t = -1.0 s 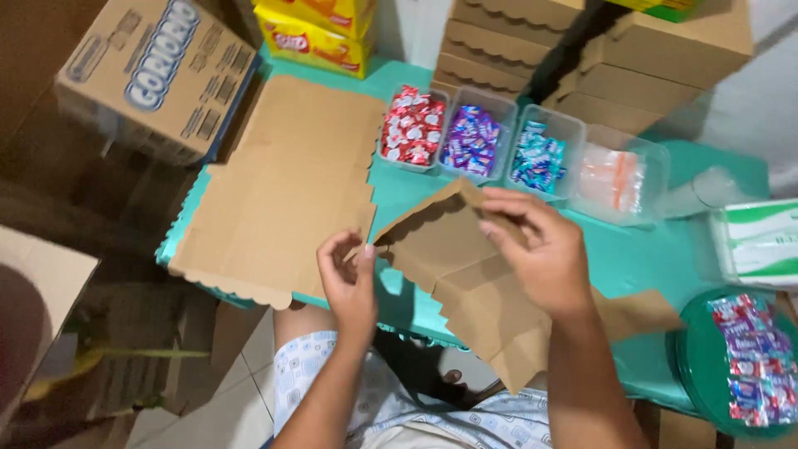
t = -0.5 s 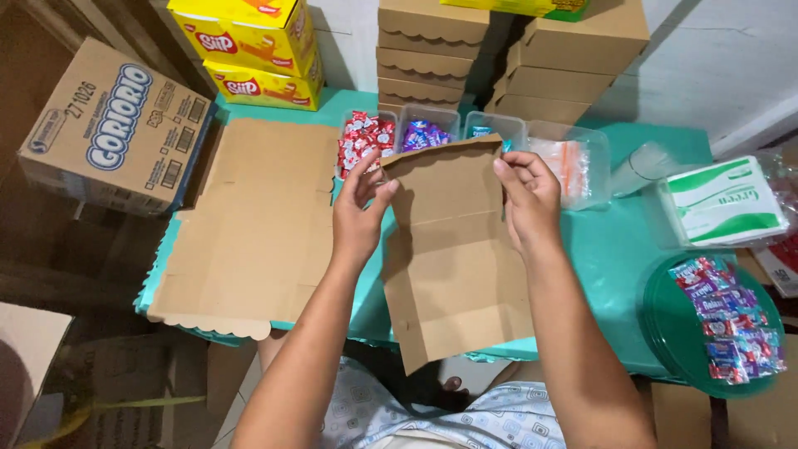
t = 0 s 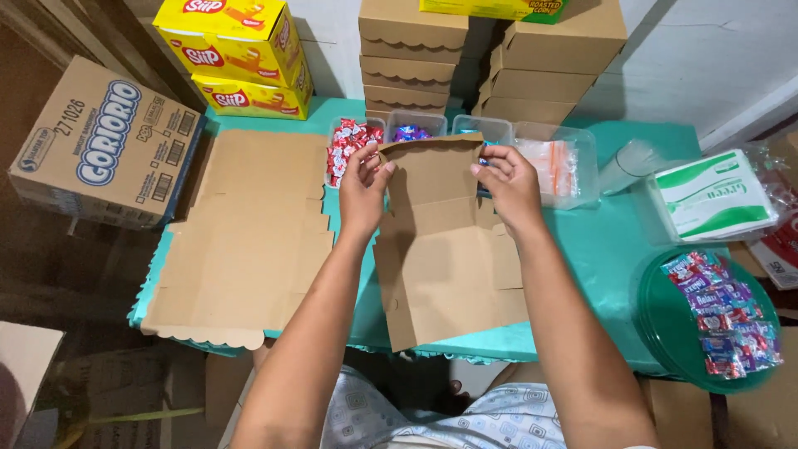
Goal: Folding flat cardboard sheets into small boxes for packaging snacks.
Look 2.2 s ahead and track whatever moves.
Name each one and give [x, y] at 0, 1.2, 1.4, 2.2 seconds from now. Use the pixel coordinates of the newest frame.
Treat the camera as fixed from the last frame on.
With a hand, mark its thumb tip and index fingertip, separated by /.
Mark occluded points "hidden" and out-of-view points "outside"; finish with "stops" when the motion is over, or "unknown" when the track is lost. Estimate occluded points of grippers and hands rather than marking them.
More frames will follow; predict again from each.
partly folded brown cardboard box: [446, 243] [436, 220] [434, 218] [425, 221]
left hand: [395, 163]/[377, 142] [376, 324]/[376, 310] [392, 327]/[390, 305] [416, 338]/[423, 321]
right hand: [471, 168]/[483, 150] [518, 305]/[524, 297] [512, 315]/[519, 300] [459, 334]/[463, 317]

